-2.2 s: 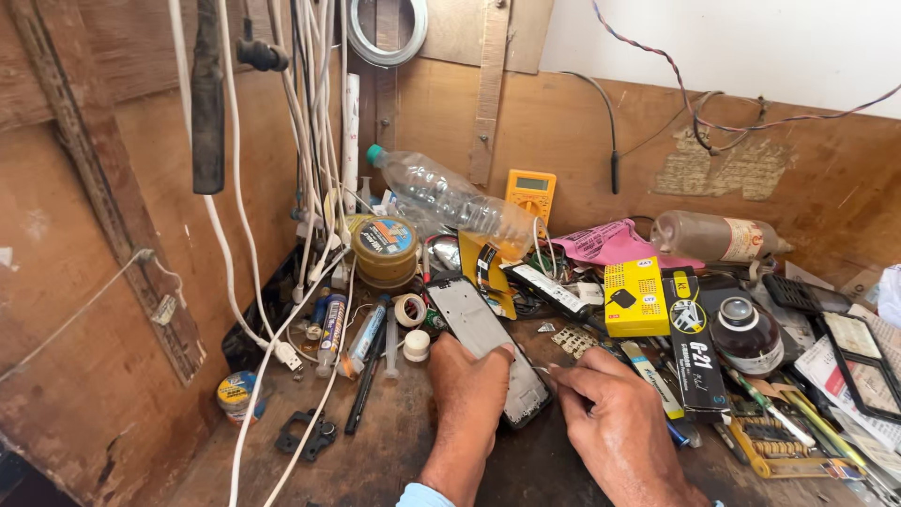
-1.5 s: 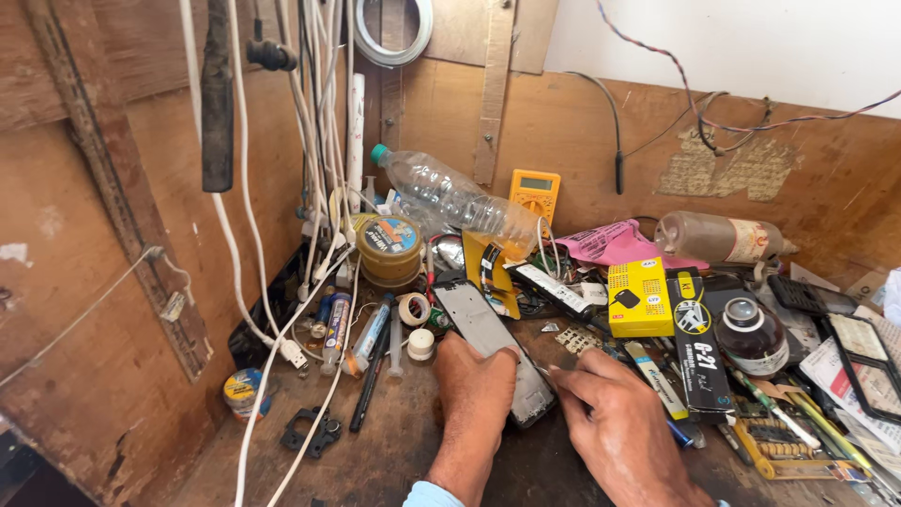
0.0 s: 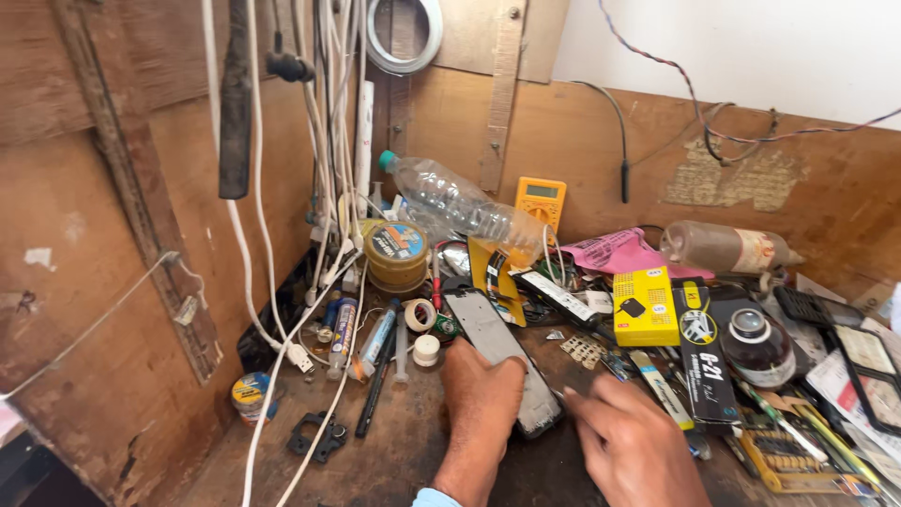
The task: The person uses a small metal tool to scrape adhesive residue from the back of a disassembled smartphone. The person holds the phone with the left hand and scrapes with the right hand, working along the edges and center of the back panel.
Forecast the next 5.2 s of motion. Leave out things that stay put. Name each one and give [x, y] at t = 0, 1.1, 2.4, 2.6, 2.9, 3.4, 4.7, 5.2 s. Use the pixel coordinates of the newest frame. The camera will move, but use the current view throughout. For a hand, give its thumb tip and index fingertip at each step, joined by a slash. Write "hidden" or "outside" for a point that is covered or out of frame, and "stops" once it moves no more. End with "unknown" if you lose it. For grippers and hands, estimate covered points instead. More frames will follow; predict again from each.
small metal tweezers: [570, 403] [563, 390] [543, 351] [573, 406] [589, 417] [583, 418] [579, 415] [571, 406]
left hand: [513, 358]/[493, 360] [516, 361]/[501, 355] [523, 357]/[513, 344] [515, 349]/[501, 344] [511, 351]/[499, 351] [512, 350]/[494, 358] [513, 353]/[496, 352] [515, 354]/[500, 354]
right hand: [575, 419]/[562, 391] [565, 402]/[560, 387] [552, 372]/[541, 350] [580, 428]/[567, 398] [587, 425]/[583, 401] [579, 430]/[574, 402] [583, 433]/[569, 402] [575, 424]/[567, 398]

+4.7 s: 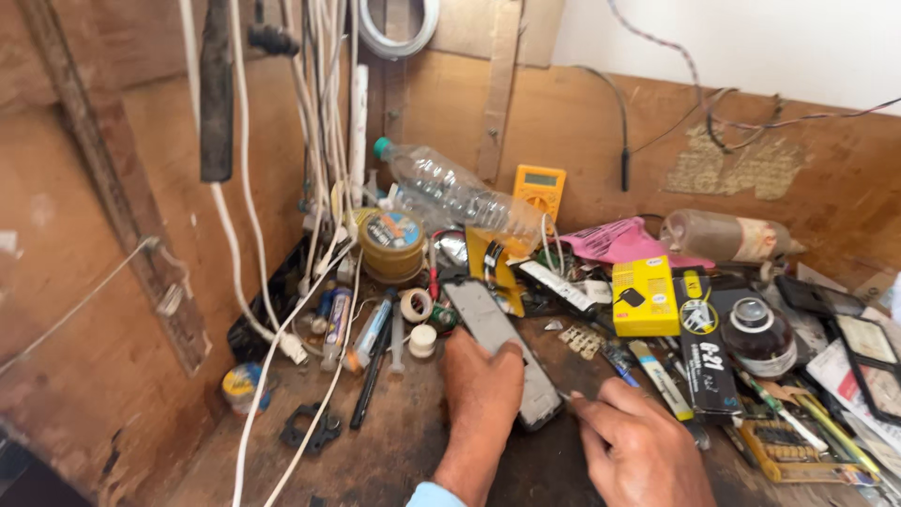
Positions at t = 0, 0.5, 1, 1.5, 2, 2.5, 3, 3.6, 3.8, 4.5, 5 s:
small metal tweezers: [577, 406] [570, 396] [567, 388] [574, 395] [578, 403] [575, 397] [566, 384] [561, 377] [562, 381] [547, 361] [546, 352]
right hand: [582, 423]/[568, 392] [573, 414]/[566, 388] [571, 403]/[564, 382] [568, 400]/[570, 382] [576, 413]/[570, 391] [580, 409]/[569, 383] [568, 395]/[563, 376] [564, 392]/[557, 374] [569, 396]/[559, 374] [549, 377]/[542, 353] [548, 366]/[541, 348]

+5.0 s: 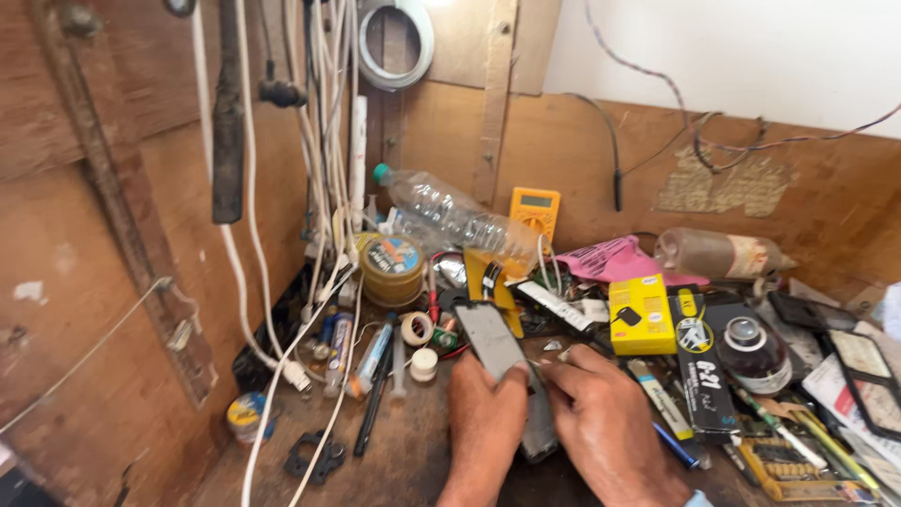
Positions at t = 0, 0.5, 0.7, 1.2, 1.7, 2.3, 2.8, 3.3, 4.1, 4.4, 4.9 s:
small metal tweezers: [546, 373] [542, 366] [556, 389] [569, 408] [553, 386] [585, 392] [585, 385] [573, 379] [570, 377] [616, 372] [598, 415]
left hand: [517, 367]/[507, 362] [520, 369]/[510, 364] [521, 371]/[514, 369] [520, 366]/[509, 371] [517, 366]/[508, 364] [515, 361]/[503, 362] [517, 358]/[507, 351] [514, 361]/[503, 357] [518, 363]/[509, 361] [516, 367]/[497, 363] [509, 361]/[457, 330]
right hand: [548, 387]/[541, 368] [547, 384]/[539, 364] [560, 404]/[552, 383] [570, 423]/[560, 396] [558, 405]/[553, 391] [578, 393]/[579, 382] [541, 400]/[553, 393] [561, 384]/[568, 375] [555, 374]/[567, 382] [593, 359]/[605, 395] [592, 417]/[596, 400]

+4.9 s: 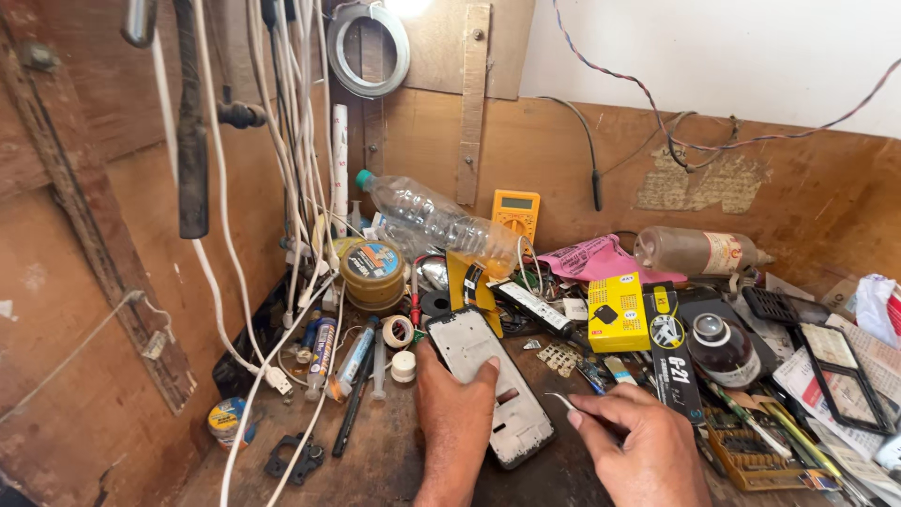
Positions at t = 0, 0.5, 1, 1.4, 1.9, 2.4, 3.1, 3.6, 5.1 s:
small metal tweezers: [580, 411] [584, 439] [581, 438] [572, 423] [576, 431] [592, 429] [575, 430] [574, 430] [559, 409]
left hand: [492, 360]/[442, 331] [492, 365]/[429, 304] [493, 366]/[430, 308] [494, 365]/[434, 307] [495, 368]/[437, 308] [493, 365]/[435, 308] [496, 366]/[439, 308] [496, 370]/[438, 308] [501, 369]/[445, 309]
right hand: [573, 413]/[578, 397] [573, 442]/[573, 417] [576, 444]/[572, 416] [574, 435]/[564, 405] [578, 442]/[566, 415] [591, 434]/[591, 417] [573, 439]/[571, 427] [574, 442]/[566, 424] [561, 425]/[549, 397]

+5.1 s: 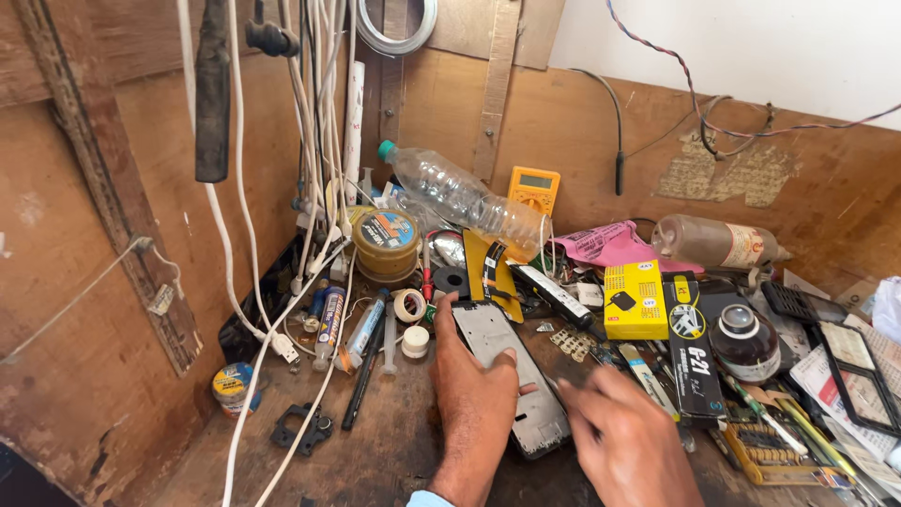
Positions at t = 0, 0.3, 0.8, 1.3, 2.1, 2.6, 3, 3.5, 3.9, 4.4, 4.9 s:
small metal tweezers: [569, 394] [554, 375] [543, 364] [543, 356] [566, 380] [581, 412] [569, 385] [557, 368] [554, 365] [567, 383] [594, 432]
right hand: [570, 411]/[559, 382] [556, 390]/[549, 372] [547, 377]/[538, 358] [541, 363]/[538, 347] [558, 388]/[557, 370] [575, 417]/[574, 396] [566, 390]/[564, 380] [562, 379]/[557, 370] [558, 371]/[554, 363] [568, 394]/[561, 384] [589, 442]/[585, 419]

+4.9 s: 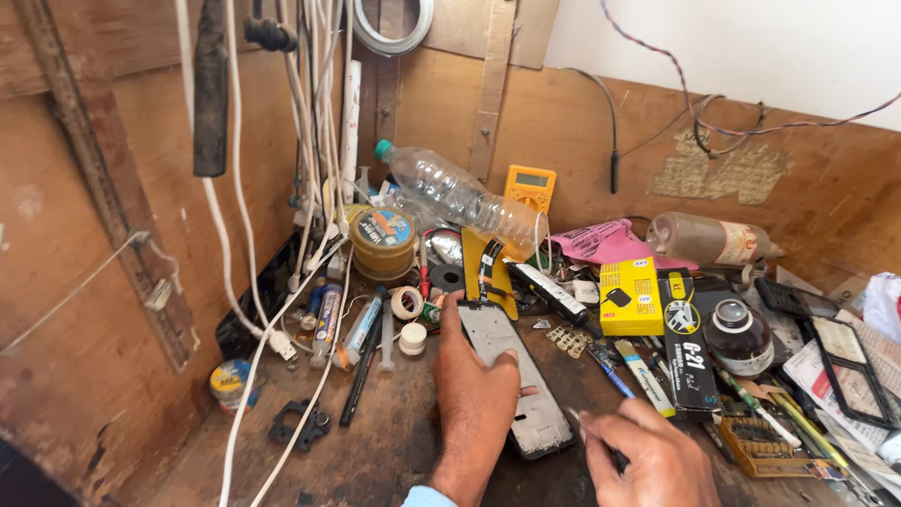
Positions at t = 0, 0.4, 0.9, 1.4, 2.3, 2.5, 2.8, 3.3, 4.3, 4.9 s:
disassembled smartphone: [515, 377] [515, 377] [514, 378] [514, 378] [495, 357] [486, 352] stops
small metal tweezers: [591, 428] [591, 425] [581, 411] [579, 410] [585, 383] [561, 377] [557, 385] [548, 378] [552, 384] [539, 367]
left hand: [512, 353]/[465, 286] [510, 357]/[464, 288] [513, 354]/[463, 288] [512, 355]/[460, 288] [496, 337]/[439, 265] [483, 329]/[422, 264] stops
right hand: [586, 438]/[582, 415] [582, 431]/[582, 407] [581, 422]/[576, 408] [579, 423]/[575, 402] [582, 390]/[578, 366] [558, 386]/[554, 370] [559, 398]/[554, 378] [551, 394]/[540, 369] [552, 398]/[541, 373] [540, 383]/[534, 373]

